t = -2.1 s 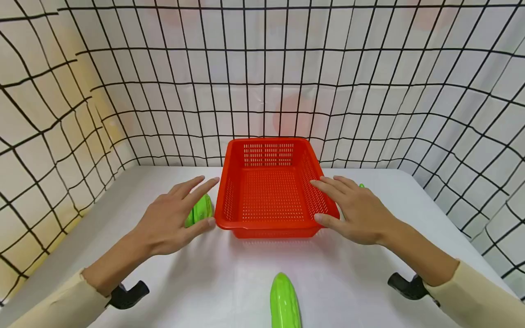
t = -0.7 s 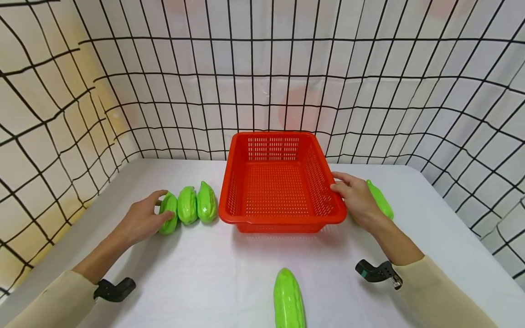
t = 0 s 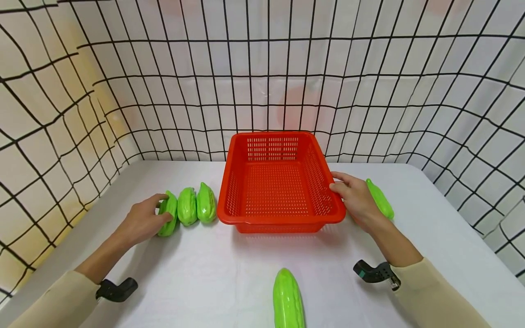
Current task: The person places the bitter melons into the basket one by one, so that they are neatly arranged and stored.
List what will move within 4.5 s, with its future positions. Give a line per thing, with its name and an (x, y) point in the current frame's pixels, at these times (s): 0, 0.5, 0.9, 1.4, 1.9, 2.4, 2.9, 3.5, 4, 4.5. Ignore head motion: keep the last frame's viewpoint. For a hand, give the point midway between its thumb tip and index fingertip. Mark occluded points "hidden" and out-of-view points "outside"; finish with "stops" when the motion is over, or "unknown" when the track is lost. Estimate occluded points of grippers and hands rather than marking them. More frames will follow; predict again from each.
green bitter melon: (167, 214) (166, 198) (177, 176) (207, 153) (236, 138) (262, 138) (277, 147) (276, 155) (275, 159) (275, 159)
left hand: (174, 206) (173, 190) (183, 170) (211, 149) (244, 136) (268, 138) (282, 150) (282, 158) stops

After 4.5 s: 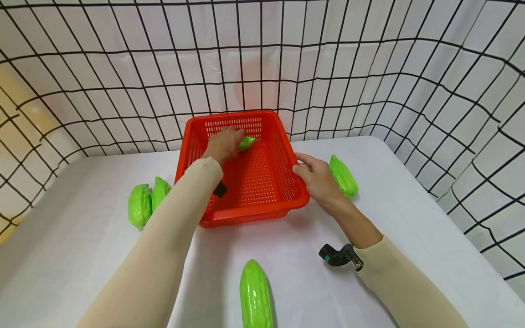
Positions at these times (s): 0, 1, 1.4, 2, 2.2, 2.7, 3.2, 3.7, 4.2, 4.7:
green bitter melon: (140, 205) (140, 205) (140, 205) (140, 205) (140, 205) (140, 205) (134, 208) (134, 208) (131, 206) (124, 176)
left hand: (245, 147) (254, 127) (227, 125) (173, 147) (165, 157) (145, 178) (143, 191) (142, 192) (137, 190) (135, 159)

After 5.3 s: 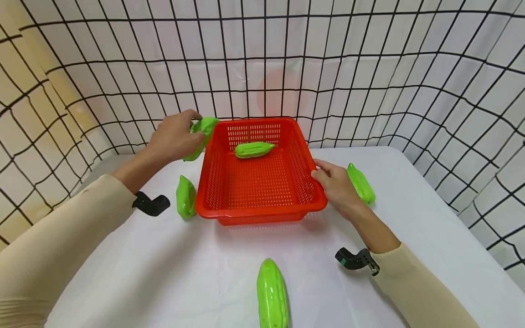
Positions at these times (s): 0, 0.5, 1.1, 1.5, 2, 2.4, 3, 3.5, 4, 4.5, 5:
green bitter melon: (199, 138) (239, 132) (256, 146) (262, 150) (261, 152) (260, 154) (260, 157) (260, 158) (260, 158) (254, 159) (254, 159)
left hand: (206, 126) (247, 129) (262, 148) (268, 154) (266, 156) (264, 158) (264, 160) (264, 162) (263, 161) (259, 151) (257, 138)

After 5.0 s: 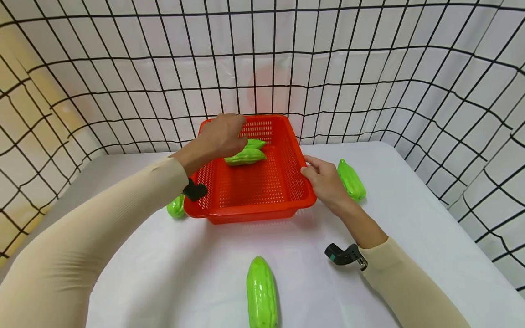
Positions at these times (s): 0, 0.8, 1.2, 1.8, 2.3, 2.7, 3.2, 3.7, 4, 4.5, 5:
green bitter melon: (176, 205) (176, 205) (176, 205) (176, 205) (173, 196) (174, 195) (171, 184) (167, 169) (168, 155) (187, 138) (205, 130)
left hand: (247, 136) (212, 122) (187, 142) (180, 170) (182, 189) (183, 191) (181, 179) (175, 165) (178, 153) (198, 134) (215, 131)

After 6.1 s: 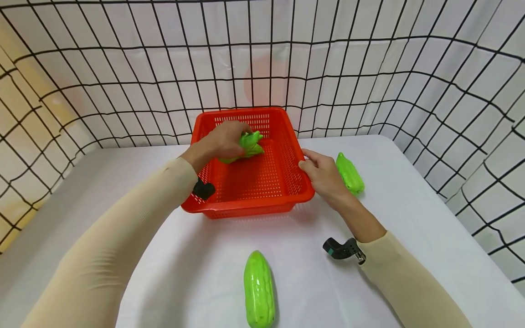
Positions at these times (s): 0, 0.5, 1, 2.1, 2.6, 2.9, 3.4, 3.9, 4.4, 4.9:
green bitter melon: (242, 146) (245, 156) (246, 161) (246, 163) (242, 164) stops
left hand: (253, 144) (257, 158) (258, 162) (258, 166) (256, 147) (263, 148) (263, 196) (265, 253) (266, 275) (278, 289)

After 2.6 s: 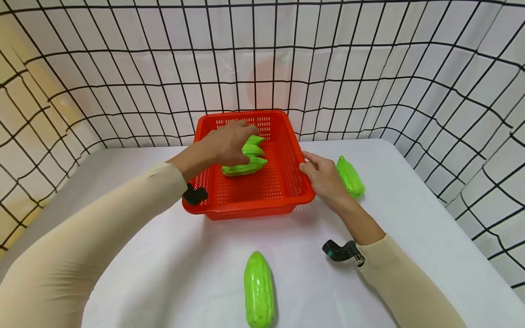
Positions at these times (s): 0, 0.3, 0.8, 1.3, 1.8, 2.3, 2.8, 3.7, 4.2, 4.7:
green bitter melon: (259, 290) (259, 290) (259, 290) (259, 290) (261, 290) (270, 291) (267, 271) (252, 183) (241, 168) (238, 171)
left hand: (259, 149) (265, 150) (265, 196) (265, 253) (266, 274) (278, 288) (277, 268) (266, 186) (256, 166) (247, 172)

